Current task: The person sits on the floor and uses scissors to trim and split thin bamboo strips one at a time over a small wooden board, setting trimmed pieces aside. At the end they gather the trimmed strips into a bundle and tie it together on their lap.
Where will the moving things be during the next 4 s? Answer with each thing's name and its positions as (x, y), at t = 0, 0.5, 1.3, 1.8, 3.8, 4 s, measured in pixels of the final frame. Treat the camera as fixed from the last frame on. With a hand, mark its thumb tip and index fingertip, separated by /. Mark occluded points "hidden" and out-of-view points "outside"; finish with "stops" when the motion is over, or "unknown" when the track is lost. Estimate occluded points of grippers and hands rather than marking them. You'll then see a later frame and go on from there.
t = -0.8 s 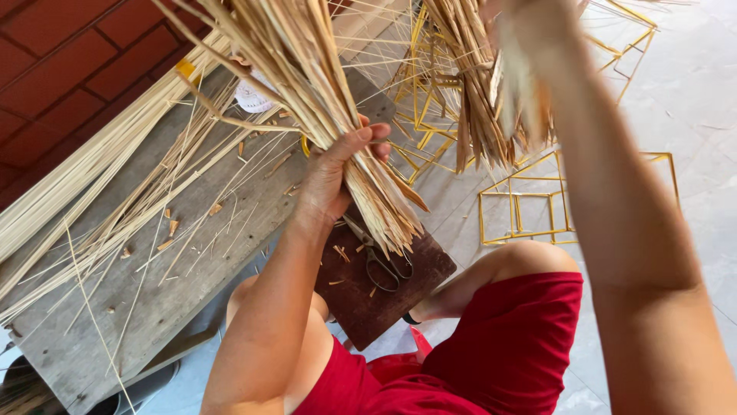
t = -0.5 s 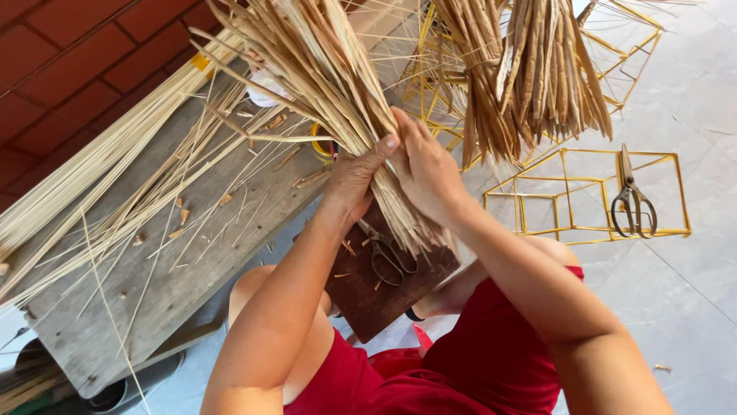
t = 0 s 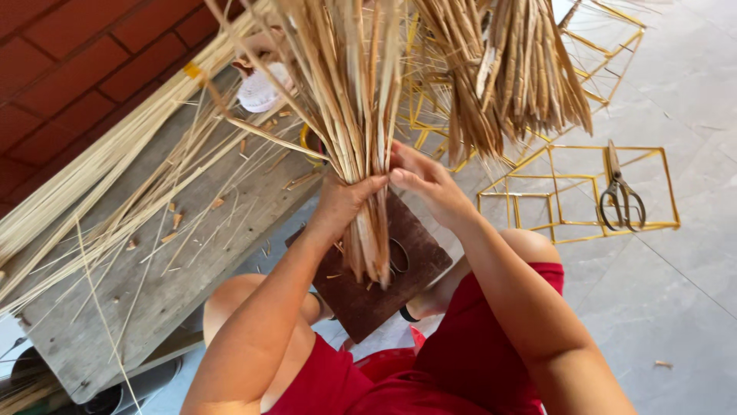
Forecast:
loose bundle of pale dried strips: (351, 133) (347, 165) (331, 168) (148, 192) (276, 147) (294, 134)
tied bundle of tan dried strips: (461, 69) (461, 69) (461, 69) (461, 69) (438, 91) (361, 131)
left hand: (383, 179)/(379, 160) (362, 237)/(359, 224) (382, 236)/(378, 222) (220, 213)/(224, 201) (313, 161)/(318, 155) (339, 152)/(345, 145)
right hand: (395, 177)/(384, 146) (344, 222)/(341, 182) (324, 193)/(328, 155) outside (414, 64)/(426, 39) (381, 154)/(384, 117)

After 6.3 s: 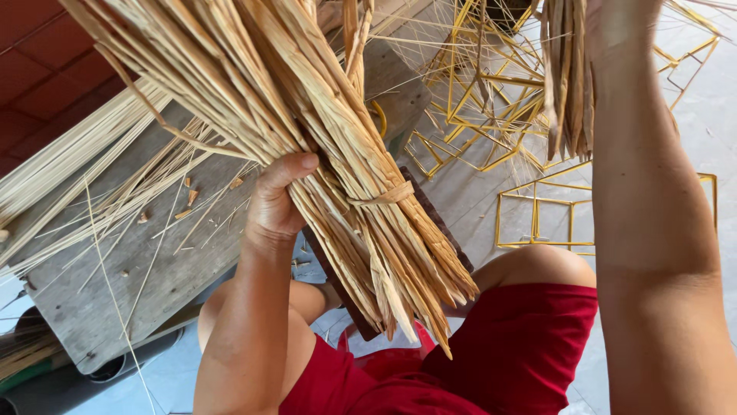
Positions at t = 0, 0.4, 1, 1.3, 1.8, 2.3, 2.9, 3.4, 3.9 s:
loose bundle of pale dried strips: (259, 121) (259, 114) (299, 169) (313, 169) (312, 187) (328, 199) (308, 217) (310, 218) (321, 213)
tied bundle of tan dried strips: (346, 133) (341, 122) (373, 178) (368, 174) (361, 191) (366, 201) (358, 213) (354, 212) (364, 202)
left hand: (310, 161)/(317, 121) (317, 152)/(327, 116) (347, 226)/(349, 188) (353, 218)/(351, 189) (346, 209)/(359, 187) (369, 210)/(370, 192) (338, 228)/(366, 186) (343, 236)/(370, 189) (351, 234)/(370, 199)

